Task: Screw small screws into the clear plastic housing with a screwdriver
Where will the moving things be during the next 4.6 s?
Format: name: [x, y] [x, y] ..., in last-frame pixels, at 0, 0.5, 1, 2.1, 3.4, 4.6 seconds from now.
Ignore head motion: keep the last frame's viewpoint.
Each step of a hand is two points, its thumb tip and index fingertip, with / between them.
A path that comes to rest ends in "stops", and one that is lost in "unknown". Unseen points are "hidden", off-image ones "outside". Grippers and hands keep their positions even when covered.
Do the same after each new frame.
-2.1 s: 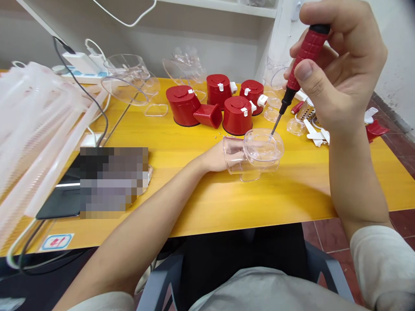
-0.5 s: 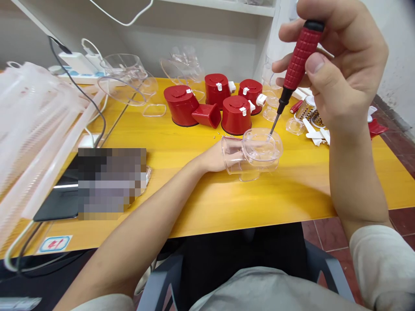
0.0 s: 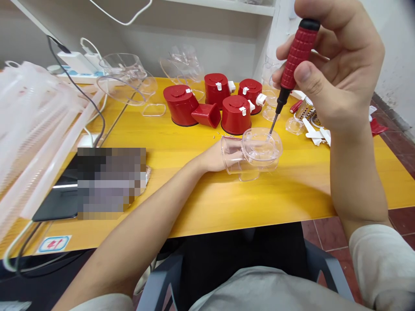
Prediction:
red and black screwdriver: [291, 69] [294, 70] [295, 70] [299, 72] [333, 59] [268, 84]
small metal screw: [214, 136] [214, 136] [214, 136] [214, 136] [215, 138] [230, 126]
left hand: [255, 157]/[259, 149] [255, 157]/[259, 150] [255, 159]/[260, 150] [256, 157]/[260, 149] [214, 137]/[216, 137] [237, 126]/[225, 131]
right hand: [295, 80]/[307, 5] [284, 79]/[300, 9] [286, 71]/[300, 25] [285, 71]/[302, 33] [345, 37]/outside [265, 92]/[284, 53]

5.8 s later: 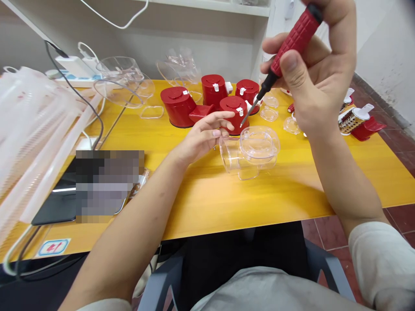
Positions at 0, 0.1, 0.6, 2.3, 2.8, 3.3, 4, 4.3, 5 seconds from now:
red and black screwdriver: [281, 62] [292, 56] [291, 62] [275, 70] [272, 71] stops
small metal screw: [241, 127] [247, 131] [253, 151] [260, 149] [257, 152] hidden hidden [261, 150] hidden
left hand: [227, 134]/[233, 117] [227, 141]/[235, 122] [241, 160]/[249, 136] [253, 159]/[255, 157] stops
right hand: [280, 52]/outside [304, 32]/outside [304, 44]/outside [281, 67]/outside [291, 40]/outside [276, 67]/[284, 5] [280, 69]/[289, 5] [273, 69]/outside [289, 60]/[286, 3]

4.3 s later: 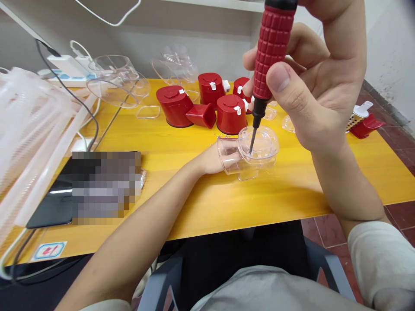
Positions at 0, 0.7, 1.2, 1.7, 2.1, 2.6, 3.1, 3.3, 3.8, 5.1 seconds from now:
right hand: [265, 68]/outside [281, 57]/outside [275, 64]/outside [269, 60]/outside [264, 64]/outside [281, 53]/outside [265, 61]/outside [258, 77]/outside [269, 61]/outside [270, 84]/outside

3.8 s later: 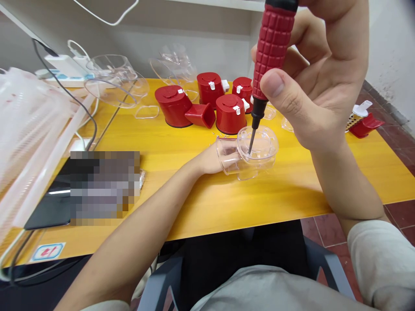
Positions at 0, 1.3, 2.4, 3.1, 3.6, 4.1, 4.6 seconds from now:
right hand: [266, 60]/outside [268, 84]/outside [256, 85]/outside [260, 73]/outside [284, 68]/outside unknown

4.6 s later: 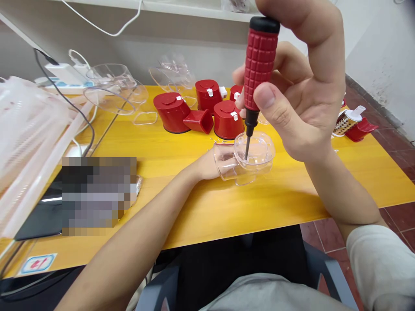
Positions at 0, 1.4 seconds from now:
right hand: [283, 95]/outside [261, 92]/[247, 19]

